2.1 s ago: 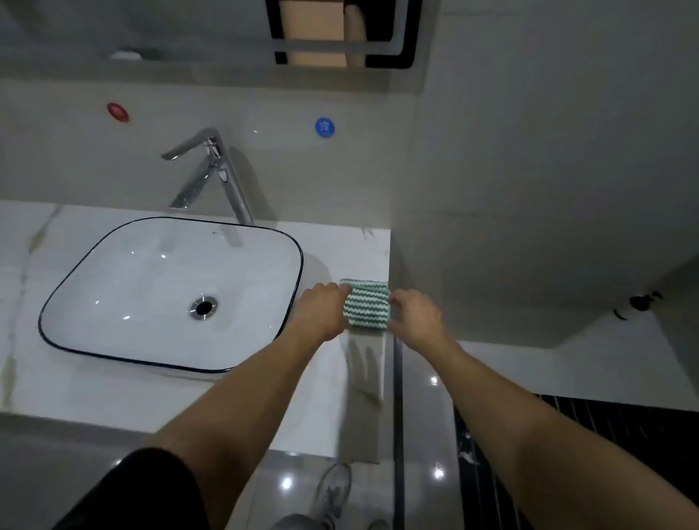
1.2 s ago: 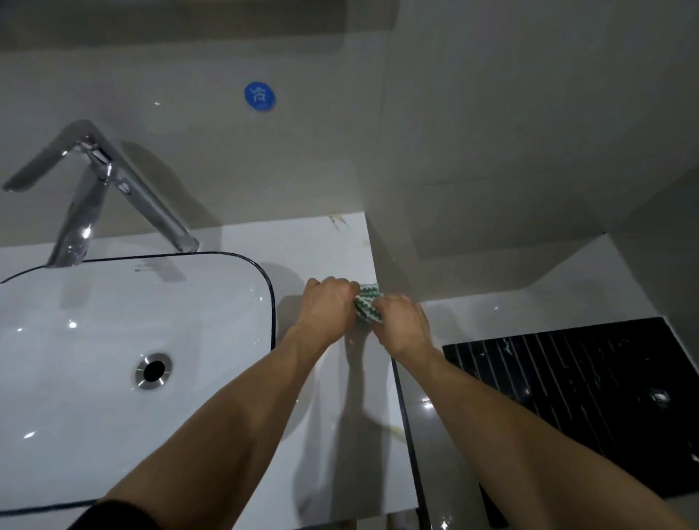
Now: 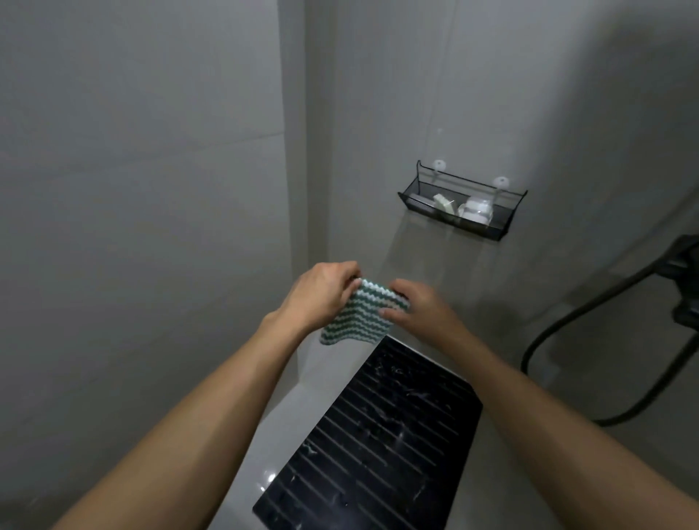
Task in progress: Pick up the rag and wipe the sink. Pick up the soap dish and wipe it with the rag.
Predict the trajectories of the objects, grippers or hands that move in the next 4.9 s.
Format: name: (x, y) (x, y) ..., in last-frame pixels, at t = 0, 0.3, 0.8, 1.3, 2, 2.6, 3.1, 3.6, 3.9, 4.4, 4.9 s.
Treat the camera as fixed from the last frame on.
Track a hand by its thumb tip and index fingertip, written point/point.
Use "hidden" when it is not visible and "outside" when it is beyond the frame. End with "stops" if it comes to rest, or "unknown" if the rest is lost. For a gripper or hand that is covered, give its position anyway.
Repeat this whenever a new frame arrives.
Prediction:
green and white striped rag: (362, 313) (398, 290) (407, 228) (434, 199) (454, 179) (424, 168) (420, 170) (435, 159) (433, 154) (444, 139) (442, 145)
cream soap dish with clear hinged lid: (443, 203) (443, 203) (443, 203) (443, 203) (441, 198) (440, 194) (442, 176) (449, 155) stops
left hand: (359, 278)/(355, 279) (386, 258)/(385, 263) (401, 212)/(397, 211) (430, 183)/(432, 184) (454, 169)/(453, 166) (425, 162)/(424, 160) (421, 165)/(419, 163) (441, 147)/(432, 153) (439, 155)/(432, 150) (444, 141)/(436, 144) (441, 144)/(446, 136)
right hand: (379, 310)/(390, 306) (416, 273)/(422, 284) (422, 220)/(421, 222) (450, 189)/(451, 190) (470, 169)/(472, 171) (433, 203)/(448, 199) (448, 183)/(451, 179) (454, 170)/(455, 152) (444, 164)/(452, 153) (460, 164)/(459, 166) (459, 161)/(459, 159)

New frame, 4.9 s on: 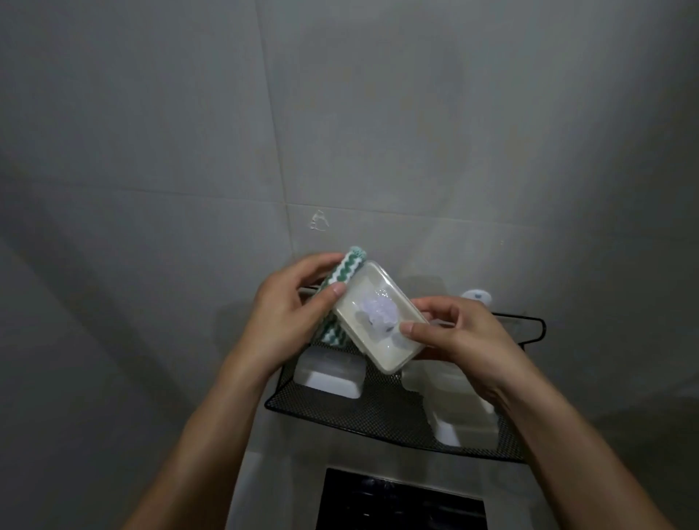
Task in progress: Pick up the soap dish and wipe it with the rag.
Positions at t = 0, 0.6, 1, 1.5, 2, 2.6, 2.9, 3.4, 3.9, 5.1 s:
green and white striped rag: (342, 286) (373, 245) (378, 246) (376, 260) (397, 303) (425, 275) (414, 224) (413, 244) (411, 273) (385, 233)
cream soap dish with clear hinged lid: (380, 317) (397, 291) (407, 292) (405, 278) (405, 267) (424, 262) (413, 264) (432, 260) (454, 240) (436, 267)
left hand: (340, 285)/(345, 257) (357, 252)/(369, 231) (387, 293)/(401, 269) (379, 260)/(381, 246) (401, 302)/(404, 285) (437, 280)/(445, 261) (428, 192)/(433, 172) (418, 227)/(421, 194) (423, 271)/(411, 221) (375, 229)/(407, 223)
right hand: (402, 326)/(397, 312) (419, 306)/(418, 292) (421, 297)/(418, 291) (423, 287)/(415, 279) (436, 293)/(422, 279) (452, 288)/(434, 269) (442, 287)/(435, 265) (452, 295)/(458, 273) (461, 275)/(470, 266) (476, 268)/(470, 263)

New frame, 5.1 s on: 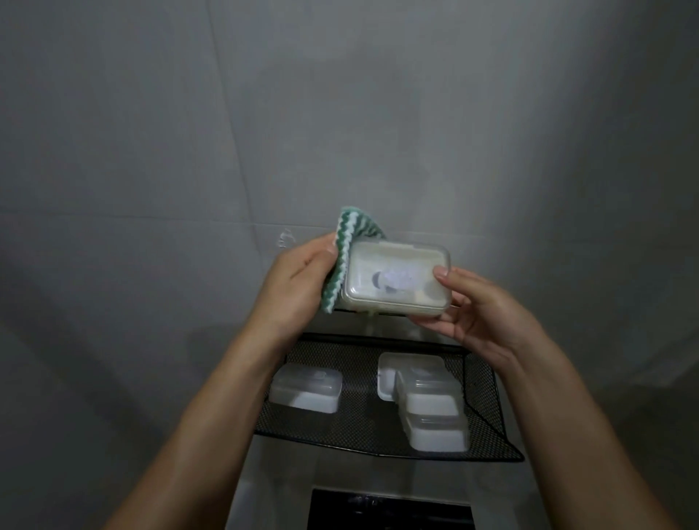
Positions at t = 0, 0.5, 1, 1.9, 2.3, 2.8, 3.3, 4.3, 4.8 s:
green and white striped rag: (346, 249) (335, 271) (380, 297) (319, 274) (330, 295) (332, 304) (360, 267) (396, 221) (366, 267)
cream soap dish with clear hinged lid: (396, 279) (384, 262) (382, 248) (373, 277) (375, 262) (369, 275) (375, 279) (388, 263) (403, 229)
left hand: (336, 246)/(366, 239) (337, 270)/(320, 248) (391, 302)/(385, 287) (312, 258)/(307, 255) (319, 270)/(319, 271) (319, 273)/(317, 264) (359, 248)/(367, 227) (382, 244)/(393, 213) (352, 237)/(362, 225)
right hand: (433, 278)/(428, 273) (408, 280)/(408, 257) (409, 276)/(401, 265) (390, 325)/(396, 253) (390, 265)/(391, 238) (388, 268)/(389, 264) (386, 281)/(378, 261) (393, 268)/(392, 242) (405, 255)/(423, 223)

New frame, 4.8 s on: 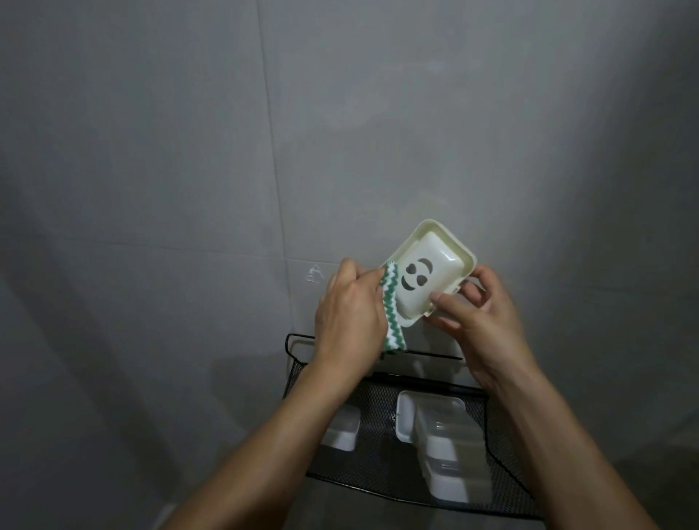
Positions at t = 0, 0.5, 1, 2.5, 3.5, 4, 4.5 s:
green and white striped rag: (391, 306) (400, 276) (375, 288) (375, 299) (419, 303) (400, 325) (347, 336)
cream soap dish with clear hinged lid: (426, 272) (417, 293) (417, 288) (413, 296) (411, 282) (412, 295) (421, 296)
left hand: (378, 277)/(388, 266) (389, 275)/(411, 257) (365, 283)/(366, 277) (359, 253)/(372, 243) (411, 312)/(431, 296) (394, 321)/(410, 332) (334, 301)/(351, 283)
right hand: (428, 297)/(445, 267) (433, 279)/(423, 276) (442, 287)/(442, 277) (434, 304)/(433, 295) (452, 284)/(437, 285) (453, 295)/(440, 291) (455, 301)/(454, 287)

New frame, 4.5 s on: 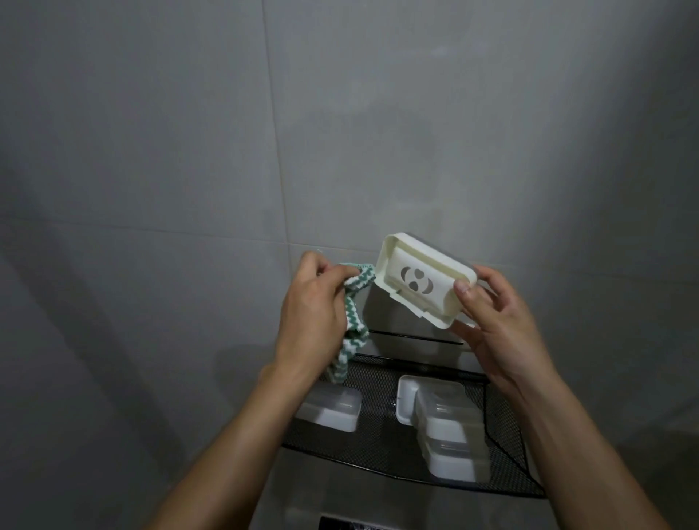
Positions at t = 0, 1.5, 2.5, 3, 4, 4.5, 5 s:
green and white striped rag: (352, 317) (338, 401) stops
cream soap dish with clear hinged lid: (425, 280) (385, 322) (415, 322) (367, 332) (418, 318) (397, 333) (399, 341)
left hand: (338, 284)/(355, 267) (370, 301)/(375, 290) (369, 323)/(354, 298) (359, 292)/(359, 285) (385, 346)/(372, 291) (353, 256)/(361, 300) (359, 302)/(366, 309)
right hand: (458, 284)/(458, 272) (421, 329)/(425, 301) (434, 354)/(451, 297) (440, 332)/(419, 334) (453, 336)/(452, 304) (425, 369)/(435, 311) (439, 352)/(437, 324)

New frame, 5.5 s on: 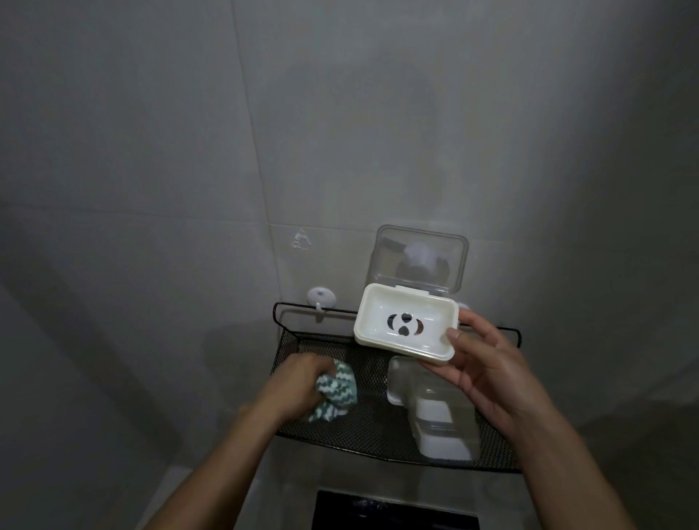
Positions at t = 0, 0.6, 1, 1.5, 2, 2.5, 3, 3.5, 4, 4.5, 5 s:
green and white striped rag: (334, 391) (349, 272) (376, 289) (387, 286) (405, 299) (416, 321) (373, 307) (372, 322) (346, 298) (387, 330) (326, 373)
cream soap dish with clear hinged lid: (407, 318) (390, 307) (398, 303) (381, 294) (396, 291) (397, 297) (394, 313) (397, 322) (398, 324) (394, 329) (413, 334)
left hand: (319, 390)/(332, 377) (338, 283)/(344, 263) (397, 311)/(379, 300) (403, 307)/(409, 276) (405, 316)/(421, 309) (420, 324)/(428, 307) (364, 303)/(375, 297) (372, 319)/(382, 310) (345, 263)/(346, 249) (394, 333)/(404, 319) (341, 344)/(352, 346)
right hand: (445, 339)/(437, 314) (417, 324)/(415, 297) (417, 319)/(416, 292) (412, 310)/(404, 285) (428, 304)/(413, 283) (429, 305)/(416, 292) (427, 314)/(415, 305) (428, 322)/(421, 311) (424, 334)/(428, 290) (420, 332)/(414, 304) (443, 336)/(443, 313)

